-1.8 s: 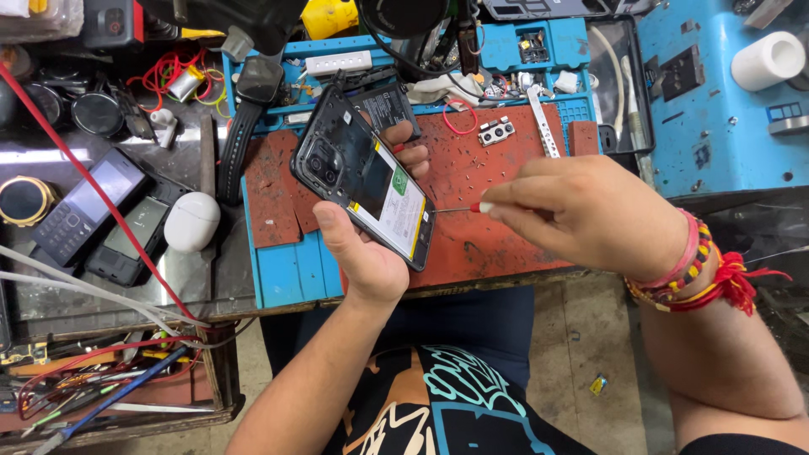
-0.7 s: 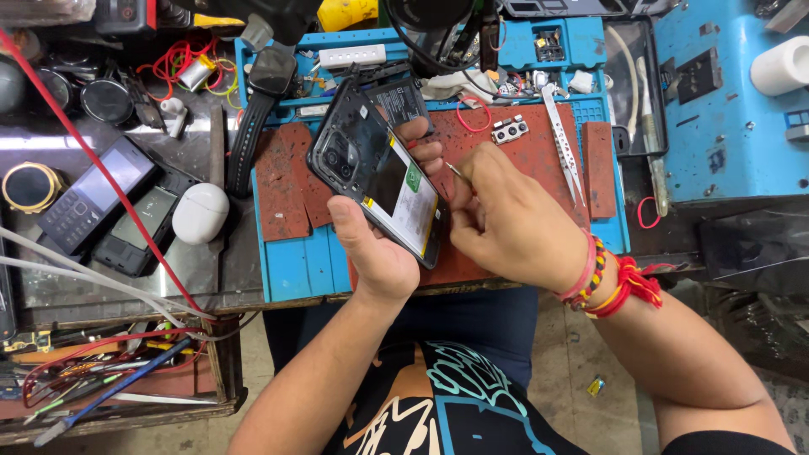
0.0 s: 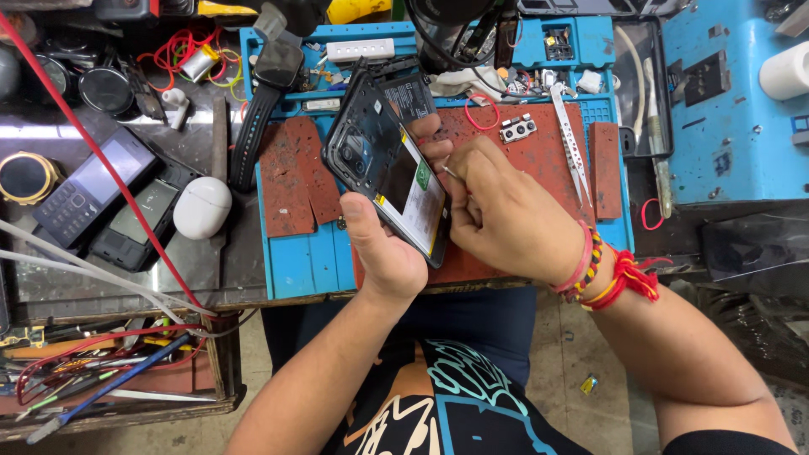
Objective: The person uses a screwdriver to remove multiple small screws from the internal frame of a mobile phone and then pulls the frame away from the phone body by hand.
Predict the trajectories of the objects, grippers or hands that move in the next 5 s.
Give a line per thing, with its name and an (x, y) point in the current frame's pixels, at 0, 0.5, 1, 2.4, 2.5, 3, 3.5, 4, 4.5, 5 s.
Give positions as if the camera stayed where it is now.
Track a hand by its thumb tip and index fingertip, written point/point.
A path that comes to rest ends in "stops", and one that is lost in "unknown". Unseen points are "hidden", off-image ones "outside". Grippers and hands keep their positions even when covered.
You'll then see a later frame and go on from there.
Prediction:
red and white precision screwdriver: (474, 192) (477, 195) (510, 167) (518, 200) (515, 201) (512, 200) (513, 201) (501, 204) (526, 196) (515, 200)
right hand: (456, 208)/(459, 183) (462, 210)/(466, 190) (498, 179)/(501, 166) (522, 213)/(521, 197) (518, 216)/(519, 200) (516, 211)/(517, 196) (515, 214)/(511, 173) (499, 215)/(500, 198) (534, 213)/(527, 187) (524, 216)/(516, 193)

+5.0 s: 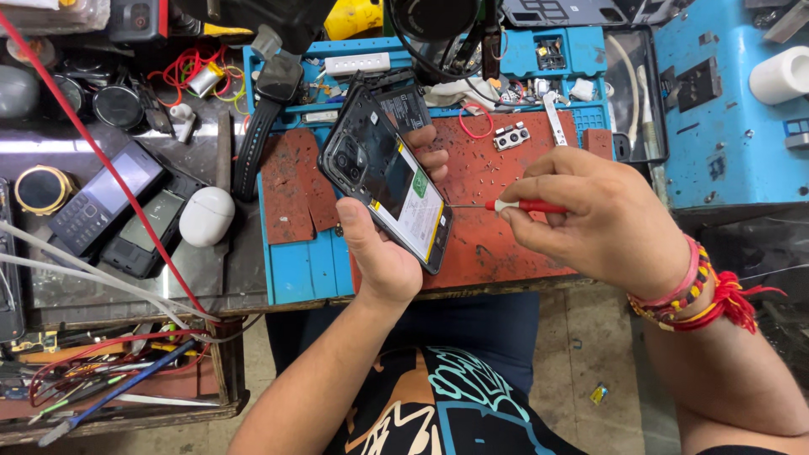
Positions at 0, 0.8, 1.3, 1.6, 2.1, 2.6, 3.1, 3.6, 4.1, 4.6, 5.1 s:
red and white precision screwdriver: (506, 206) (499, 204) (502, 204) (503, 208) (503, 205) (511, 178) (475, 207) (467, 208) (486, 196) (507, 183) (548, 169)
right hand: (514, 221)/(506, 199) (517, 224)/(507, 206) (503, 229)/(489, 197) (508, 225)/(492, 205) (502, 223)/(499, 202) (514, 197)/(494, 160) (453, 216)/(470, 206) (444, 210)/(461, 199) (470, 195)/(479, 184) (485, 190)/(499, 177) (513, 177)/(545, 174)

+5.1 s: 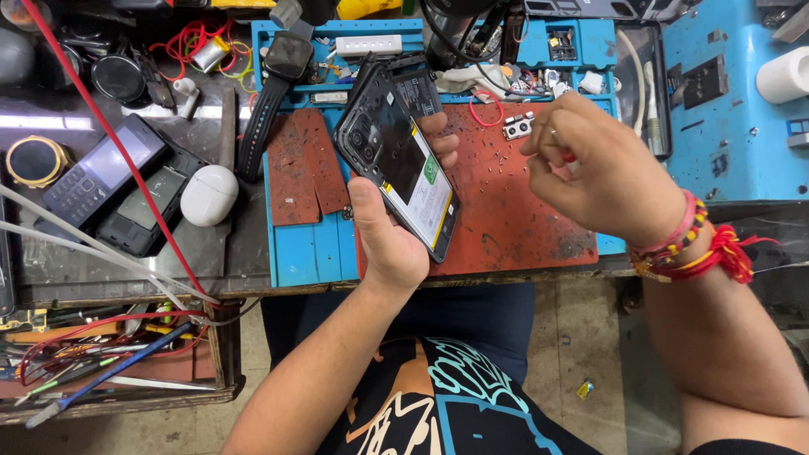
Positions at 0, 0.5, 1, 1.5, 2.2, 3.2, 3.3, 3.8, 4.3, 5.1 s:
red and white precision screwdriver: (570, 159) (553, 164) (507, 250) (503, 251) (504, 256) (502, 255) (503, 251) (504, 254) (511, 250) (482, 263)
left hand: (347, 184)/(423, 128) (340, 184)/(419, 126) (338, 189)/(411, 122) (339, 190)/(409, 121) (338, 192)/(403, 123) (340, 193)/(404, 124) (339, 194)/(403, 124) (340, 194)/(404, 124) (337, 195)/(404, 125) (331, 198)/(401, 128)
right hand: (532, 166)/(567, 165) (539, 174)/(532, 147) (518, 264)/(511, 250) (513, 262)/(508, 246) (512, 269)/(506, 253) (522, 282)/(501, 252) (520, 282)/(489, 254) (524, 286)/(496, 259) (533, 275)/(508, 259) (451, 268)/(445, 245)

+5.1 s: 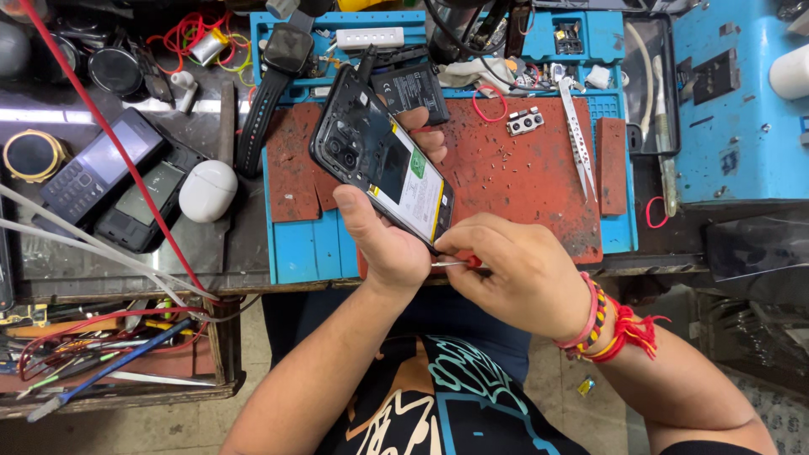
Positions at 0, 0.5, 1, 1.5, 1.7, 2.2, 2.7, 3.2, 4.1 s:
red and white precision screwdriver: (483, 263) (470, 258) (468, 259) (539, 175) (547, 170) (560, 165) (573, 174) (517, 226) (512, 232)
right hand: (452, 267)/(446, 244) (450, 266)/(453, 238) (444, 264)/(456, 234) (509, 182)/(528, 154) (521, 183)/(522, 165) (532, 180)/(533, 165) (576, 190)/(544, 153) (526, 239)/(526, 226) (526, 258)/(511, 238)

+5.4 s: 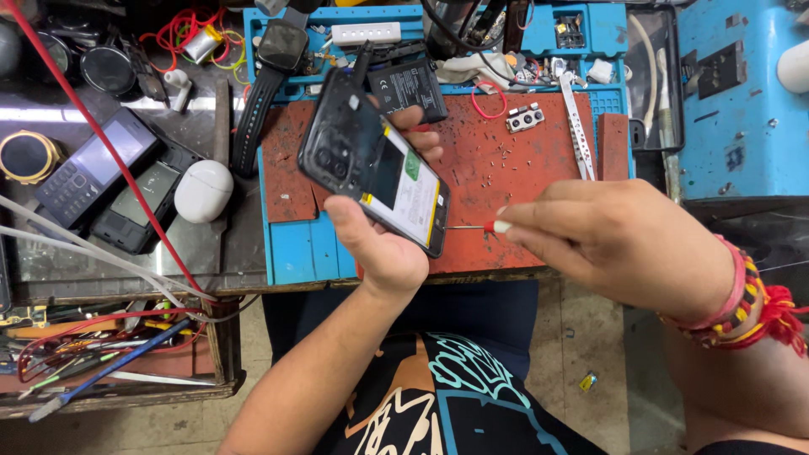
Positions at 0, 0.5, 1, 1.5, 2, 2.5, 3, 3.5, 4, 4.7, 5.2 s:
black smartphone with exposed battery: (374, 162) (368, 168) (370, 168) (369, 168) (371, 166) (364, 169) (360, 167) (373, 168) (419, 169) (453, 184) (453, 185)
red and white precision screwdriver: (506, 226) (501, 221) (504, 228) (512, 228) (543, 214) (510, 231) (540, 141) (543, 135) (533, 220) (527, 189) (527, 188)
left hand: (324, 204)/(377, 115) (322, 215)/(375, 123) (324, 211)/(383, 125) (321, 209)/(379, 120) (324, 206)/(376, 117) (310, 212)/(357, 119) (312, 214)/(351, 120) (319, 209)/(376, 114) (356, 186)/(453, 134) (404, 175)/(491, 175) (408, 174)/(494, 178)
right hand: (521, 244)/(507, 222) (509, 259)/(498, 200) (514, 252)/(502, 228) (522, 249)/(512, 227) (546, 231)/(538, 212) (512, 224)/(484, 221) (557, 138)/(527, 116) (552, 131)/(522, 107) (535, 237)/(527, 207) (528, 194)/(538, 183) (521, 202)/(531, 171)

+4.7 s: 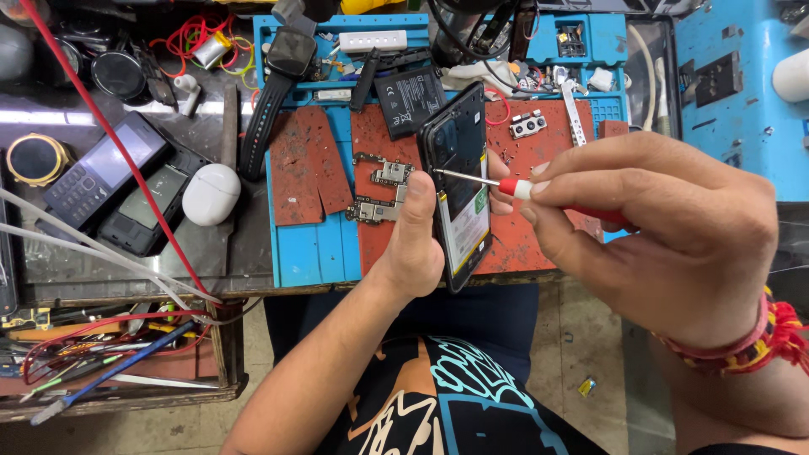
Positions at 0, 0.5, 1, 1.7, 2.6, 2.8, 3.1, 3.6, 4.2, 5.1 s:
black smartphone with exposed battery: (458, 186) (457, 187) (455, 186) (454, 185) (449, 175) (452, 178) (455, 178) (466, 190) (481, 220) (491, 227)
red and white precision screwdriver: (533, 191) (533, 190) (526, 189) (524, 183) (545, 190) (553, 190) (588, 195) (619, 177) (651, 172) (596, 162)
left hand: (411, 176)/(495, 177) (414, 176)/(498, 181) (409, 176)/(495, 184) (408, 174)/(495, 169) (393, 150)/(480, 145) (397, 148)/(488, 154) (401, 146)/(489, 151) (403, 133)/(506, 133) (444, 161)/(514, 193) (469, 175)/(514, 204)
right hand: (534, 196)/(545, 184) (527, 204)/(538, 172) (533, 210)/(521, 173) (518, 203)/(515, 176) (542, 202)/(537, 185) (553, 204)/(550, 184) (586, 210)/(580, 189) (609, 188)/(618, 170) (640, 172)/(661, 154) (546, 157)/(590, 146)

